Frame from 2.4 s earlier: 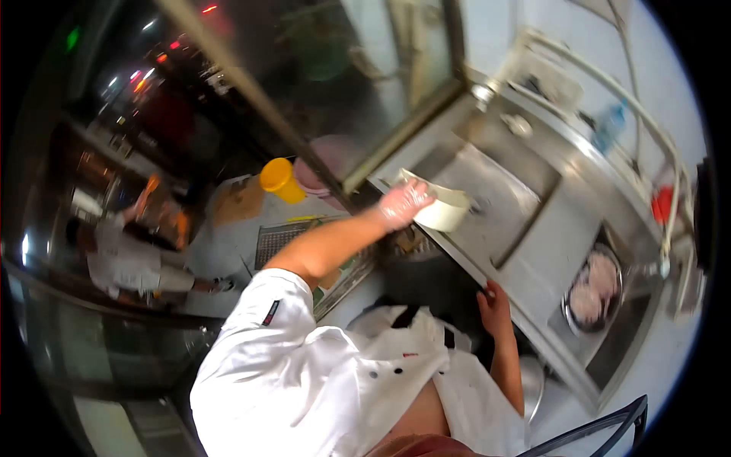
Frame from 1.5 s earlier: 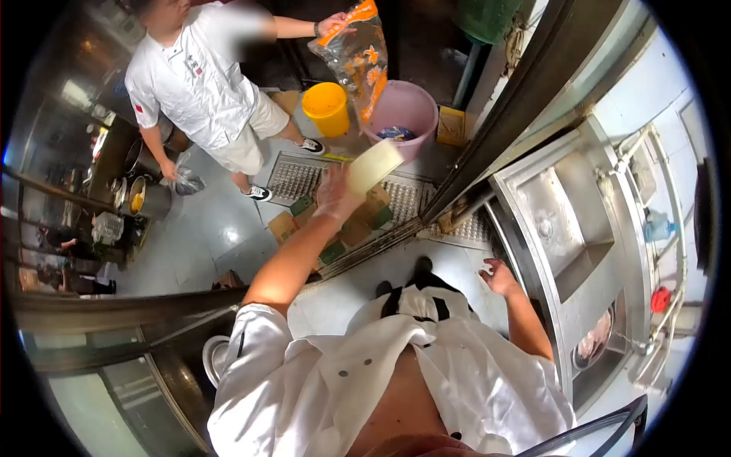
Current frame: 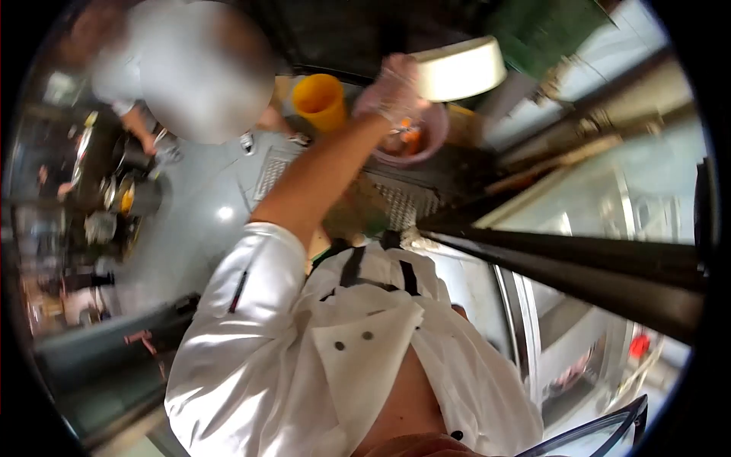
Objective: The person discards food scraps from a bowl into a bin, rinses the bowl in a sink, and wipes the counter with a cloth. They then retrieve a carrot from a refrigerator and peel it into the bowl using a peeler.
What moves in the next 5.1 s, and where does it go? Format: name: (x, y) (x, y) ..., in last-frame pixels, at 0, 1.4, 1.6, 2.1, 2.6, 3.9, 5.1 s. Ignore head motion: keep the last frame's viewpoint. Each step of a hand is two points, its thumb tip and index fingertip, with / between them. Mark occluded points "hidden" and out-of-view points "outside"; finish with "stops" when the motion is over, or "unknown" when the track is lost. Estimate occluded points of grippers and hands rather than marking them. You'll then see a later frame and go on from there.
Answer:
pale yellow crescent-shaped bowl: (457, 70) (149, 270) (138, 271) (113, 279) (92, 278) (82, 311) (53, 250)
left hand: (423, 96)/(413, 62) (147, 279)/(156, 275) (137, 282)/(145, 276) (115, 288)/(120, 280) (91, 284)/(95, 280) (81, 314)/(85, 313) (51, 249)/(53, 247)
right hand: (438, 301)/(438, 305) (315, 191)/(318, 189) (263, 179)/(266, 184) (162, 191)/(167, 190) (158, 207)/(162, 203) (88, 253)/(90, 250) (51, 246)/(53, 245)

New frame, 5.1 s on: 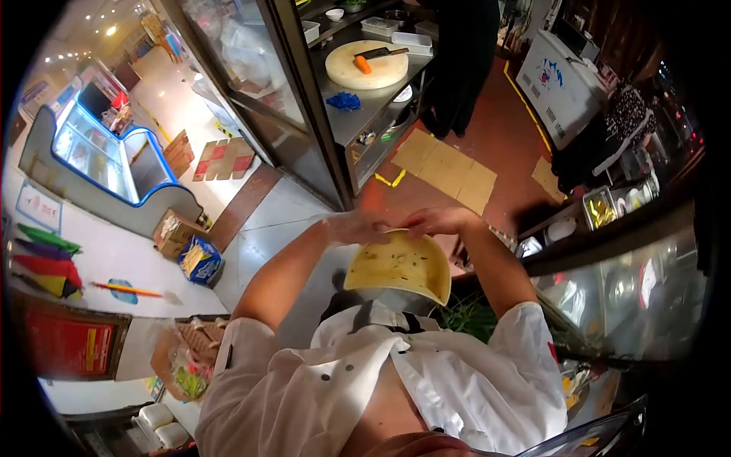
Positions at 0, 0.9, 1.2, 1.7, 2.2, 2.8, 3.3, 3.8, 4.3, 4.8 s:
pale yellow crescent-shaped bowl: (400, 266) (474, 112) (452, 92) (432, 84) (432, 84) (432, 82) (428, 83) stops
blue cloth: (344, 102) (351, 97) (348, 104) (349, 84) (340, 70) (338, 59) (339, 61) (341, 113) (333, 102) (326, 119)
left hand: (388, 242)/(390, 227) (349, 93)/(338, 95) (345, 100)/(330, 101) (346, 72)/(342, 82) (329, 57)/(324, 61) (326, 48)/(323, 51) (322, 46)/(322, 51) (353, 112)/(338, 118) (334, 99)/(327, 101) (333, 118)/(321, 121)
right hand: (409, 237)/(402, 230) (488, 115)/(478, 123) (467, 90)/(461, 99) (447, 80)/(442, 87) (448, 81)/(444, 90) (447, 79)/(443, 89) (443, 80)/(440, 89) stops

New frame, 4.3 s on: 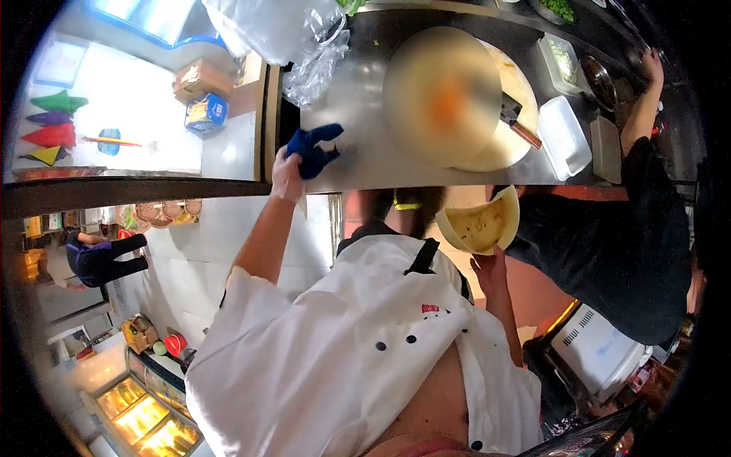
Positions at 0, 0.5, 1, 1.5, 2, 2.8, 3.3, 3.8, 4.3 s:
pale yellow crescent-shaped bowl: (480, 224) (480, 223) (484, 243) (479, 257) (476, 246) (474, 240) (477, 236) (484, 231) (453, 252)
blue cloth: (313, 149) (320, 139) (342, 98) (344, 63) (342, 67) (367, 75) (341, 63) (344, 148) (370, 65)
left hand: (302, 156)/(303, 143) (325, 149)/(307, 141) (334, 89)/(329, 81) (349, 71)/(333, 57) (334, 68)/(331, 58) (362, 62)/(355, 58) (330, 48)/(333, 49) (348, 147)/(333, 130) (370, 45)/(364, 35)
right hand: (496, 245)/(485, 243) (497, 245)/(488, 243) (498, 265)/(486, 263) (490, 280)/(477, 274) (485, 270)/(474, 262) (484, 267)/(473, 259) (489, 262)/(478, 257) (498, 253)/(490, 253) (461, 271)/(449, 265)

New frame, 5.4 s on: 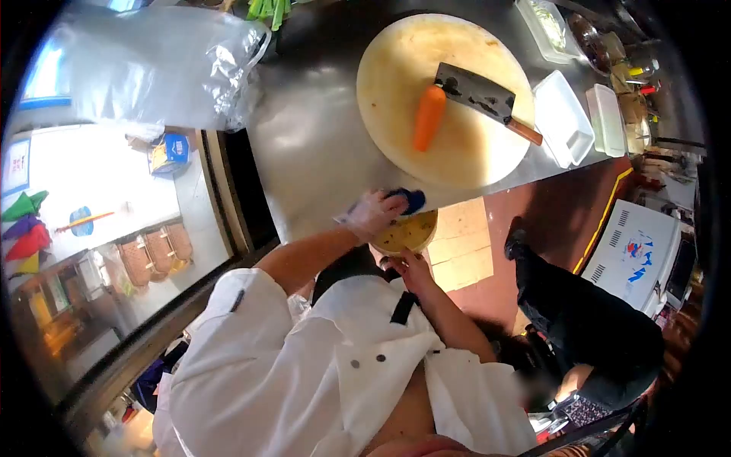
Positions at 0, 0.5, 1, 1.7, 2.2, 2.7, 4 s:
pale yellow crescent-shaped bowl: (407, 232) (405, 235) (417, 235) (435, 237) (436, 245) (432, 245) (438, 226)
blue cloth: (404, 202) (328, 137) (360, 140) (351, 131) (334, 51) hidden (428, 246)
left hand: (389, 218)/(404, 207) (332, 146)/(331, 126) (349, 127)/(355, 115) (328, 110)/(331, 103) (331, 36)/(323, 21) (375, 24)/(389, 23) (411, 245)/(421, 228)
right hand: (404, 249)/(401, 246) (406, 250)/(400, 248) (419, 252)/(409, 252) (437, 257)/(430, 251) (427, 270)/(429, 266) (428, 269)/(421, 268) (418, 251)/(413, 247)

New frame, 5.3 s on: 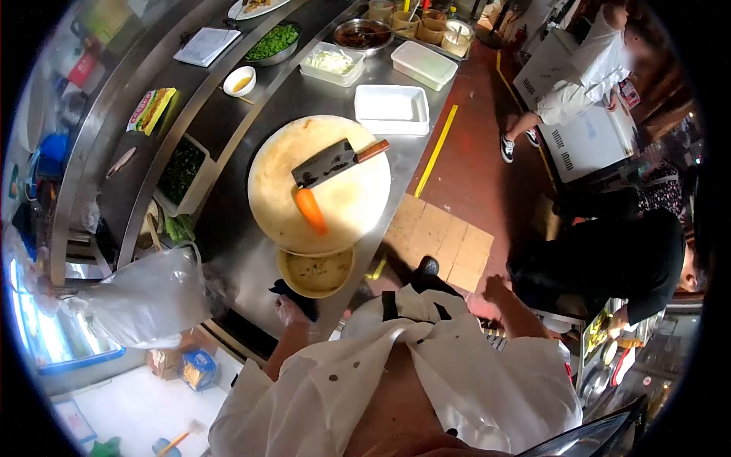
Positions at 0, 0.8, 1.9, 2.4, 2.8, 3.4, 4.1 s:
pale yellow crescent-shaped bowl: (315, 272) (262, 265) (266, 255) stops
empty white plastic tub: (392, 110) (392, 110) (392, 110) (394, 103) (386, 70) (350, 80) (238, 243)
left hand: (281, 293)/(285, 292) (268, 290)/(261, 293) (331, 215)/(318, 209) (424, 145)/(415, 140) (403, 188)/(394, 190) (329, 215)/(312, 218) (368, 308)/(360, 309)
right hand: (476, 290)/(480, 281) (492, 201)/(489, 197) (456, 155)/(459, 157) (421, 88)/(421, 92) (428, 56)/(426, 59) (385, 52)/(396, 49) (264, 214)/(266, 206)

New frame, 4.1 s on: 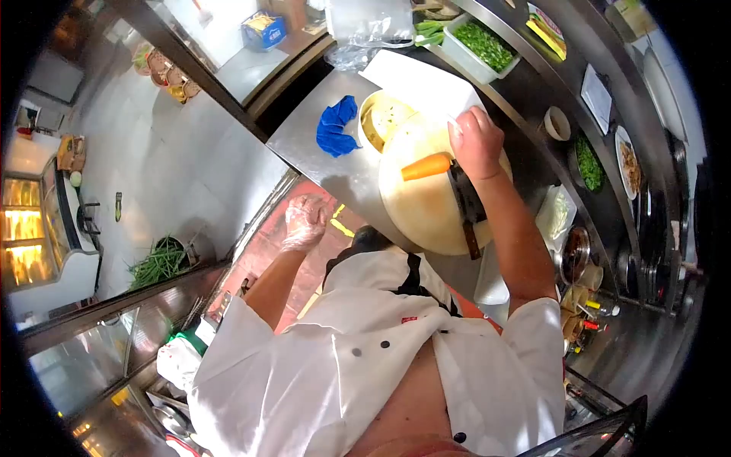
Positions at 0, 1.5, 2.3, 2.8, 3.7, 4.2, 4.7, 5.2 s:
carrot: (426, 167) (426, 167) (426, 167) (435, 166) (446, 150) (432, 153) (370, 195) (255, 321)
empty white plastic tub: (420, 88) (528, 219) (503, 270) (503, 270) (503, 270) (503, 270) (503, 270) hidden
left hand: (322, 209)/(322, 201) (360, 177)/(361, 168) (421, 215)/(419, 196) (434, 183)/(434, 157) (458, 151)/(456, 150) (437, 136)/(457, 149) (376, 183)/(380, 190) (267, 321)/(266, 331)
right hand: (453, 121)/(463, 125) (544, 261)/(543, 264) (501, 312)/(501, 309) (468, 239)/(475, 223) (465, 248)/(472, 231) (465, 249)/(472, 230) (466, 242)/(472, 231) (354, 243)/(353, 233)

